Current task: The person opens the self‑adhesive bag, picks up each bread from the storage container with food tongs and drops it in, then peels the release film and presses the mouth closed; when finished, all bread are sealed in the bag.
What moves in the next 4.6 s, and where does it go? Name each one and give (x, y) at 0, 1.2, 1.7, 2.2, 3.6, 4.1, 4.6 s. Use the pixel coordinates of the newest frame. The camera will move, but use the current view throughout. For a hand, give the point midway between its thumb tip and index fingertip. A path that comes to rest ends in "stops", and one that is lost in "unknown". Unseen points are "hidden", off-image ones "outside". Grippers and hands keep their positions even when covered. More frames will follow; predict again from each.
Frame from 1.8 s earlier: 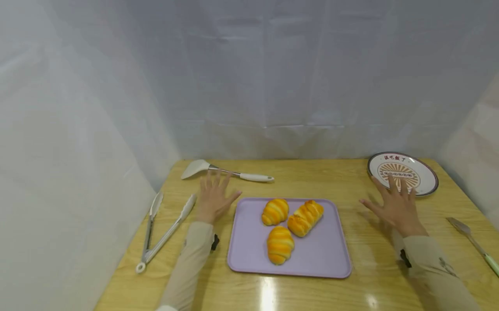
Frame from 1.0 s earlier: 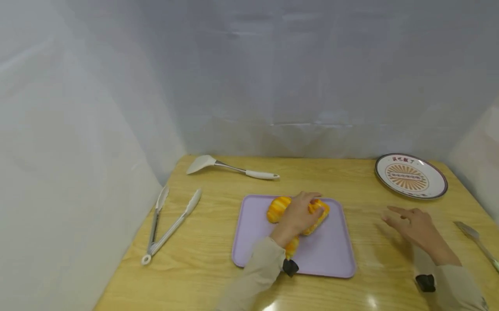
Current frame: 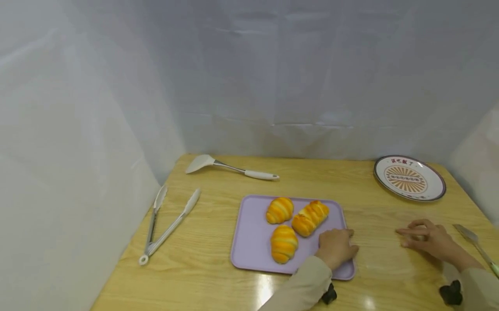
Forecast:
right hand: (386, 235) (388, 235) (402, 222) (394, 225) (390, 228) (388, 229) (382, 228)

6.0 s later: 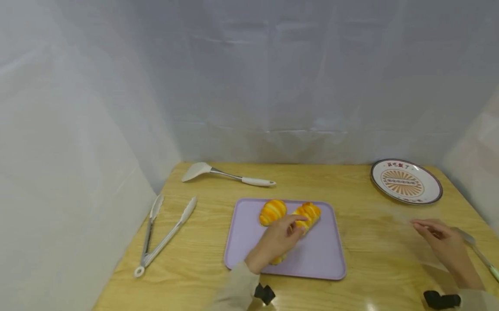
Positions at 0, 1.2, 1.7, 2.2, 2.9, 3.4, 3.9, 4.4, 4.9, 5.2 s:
white and steel food tongs: (159, 238) (163, 231) (164, 230) (193, 225) (239, 244) (244, 252) (243, 248) (265, 235) (307, 224) (325, 225)
striped croissant bread: (279, 257) (279, 257) (279, 257) (279, 257) (279, 257) (277, 244) (279, 238) (302, 224) (340, 218) (355, 221)
left hand: (296, 222) (159, 232) (162, 232) (186, 226) (221, 246) (227, 254) (227, 249) (248, 237) (285, 227) (301, 227)

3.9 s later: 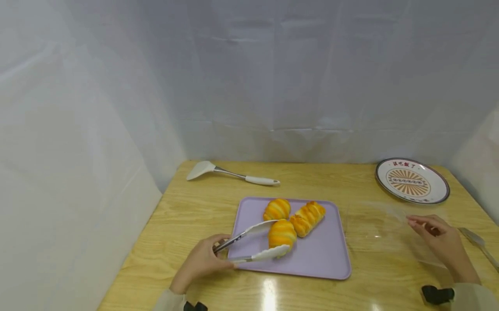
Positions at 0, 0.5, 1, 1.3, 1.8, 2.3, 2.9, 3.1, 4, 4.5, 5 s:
white and steel food tongs: (246, 246) (269, 234) (310, 224) (329, 224) (347, 230) (348, 232) (344, 233) (345, 234) (359, 227) stops
striped croissant bread: (282, 237) (305, 224) (345, 218) (360, 221) (376, 230) (376, 233) (377, 234) (379, 234) (393, 229) stops
left hand: (231, 248) (251, 236) (289, 227) (305, 226) (324, 230) (326, 234) (321, 233) (323, 234) (335, 228) stops
right hand: (397, 216) (397, 222) (397, 223) (398, 222) (393, 222) (395, 223) (395, 224) (395, 224) (392, 222) (383, 223) (377, 230)

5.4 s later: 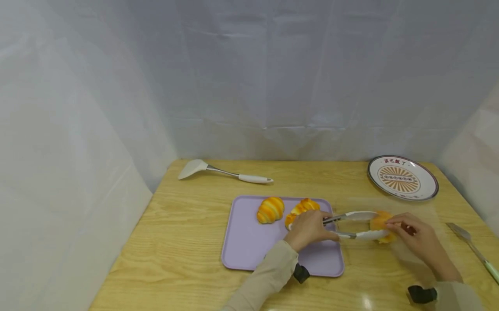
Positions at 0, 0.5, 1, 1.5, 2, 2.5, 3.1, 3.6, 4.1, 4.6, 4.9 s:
white and steel food tongs: (350, 225) (350, 226) (352, 226) (357, 224) (364, 226) (366, 227) (343, 220) (319, 215) (245, 217) (239, 227) (239, 227)
striped croissant bread: (383, 227) (383, 227) (384, 224) (391, 223) (395, 226) (397, 227) (400, 235) stops
left hand: (329, 227) (328, 228) (330, 229) (335, 223) (341, 225) (344, 224) (323, 227) (297, 220) (229, 222) (223, 231) (224, 232)

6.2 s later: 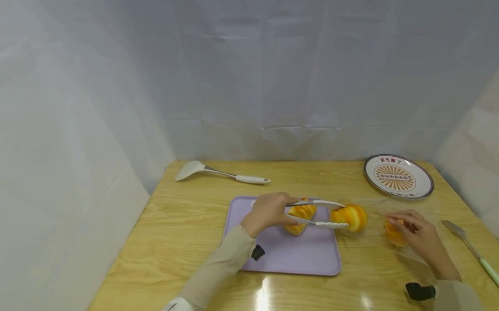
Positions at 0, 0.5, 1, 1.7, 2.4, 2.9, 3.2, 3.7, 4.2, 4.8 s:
white and steel food tongs: (313, 213) (328, 214) (327, 216) (333, 212) (326, 218) (277, 214) (264, 225) (247, 225) (257, 223) (271, 220)
striped croissant bread: (349, 218) (358, 219) (357, 217) (363, 215) stops
oblong golden ridged bread: (300, 217) (300, 217) (300, 217) (300, 217) (300, 217) (300, 217) (301, 214) (294, 212) (298, 212) (313, 211)
left hand: (291, 211) (306, 212) (305, 217) (311, 211) (304, 217) (263, 219) (245, 229) (231, 229) (241, 228) (253, 226)

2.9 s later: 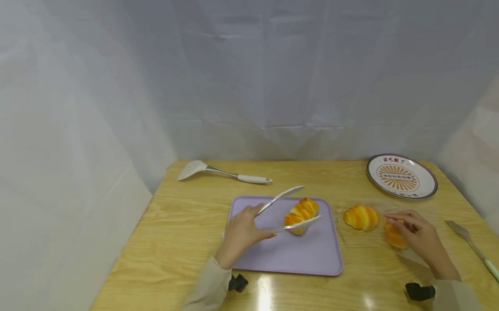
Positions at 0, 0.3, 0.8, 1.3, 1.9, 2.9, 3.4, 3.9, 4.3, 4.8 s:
white and steel food tongs: (279, 214) (266, 225) (249, 224) (259, 223) (273, 220) (275, 225) (283, 222) (312, 230) (313, 228) (315, 227)
oblong golden ridged bread: (301, 216) (303, 215) (295, 213) (299, 212) (315, 211) (314, 217) (326, 211) (360, 222) (359, 219) (360, 217)
left hand: (265, 219) (247, 229) (233, 229) (243, 228) (255, 226) (258, 229) (265, 226) (294, 234) stops

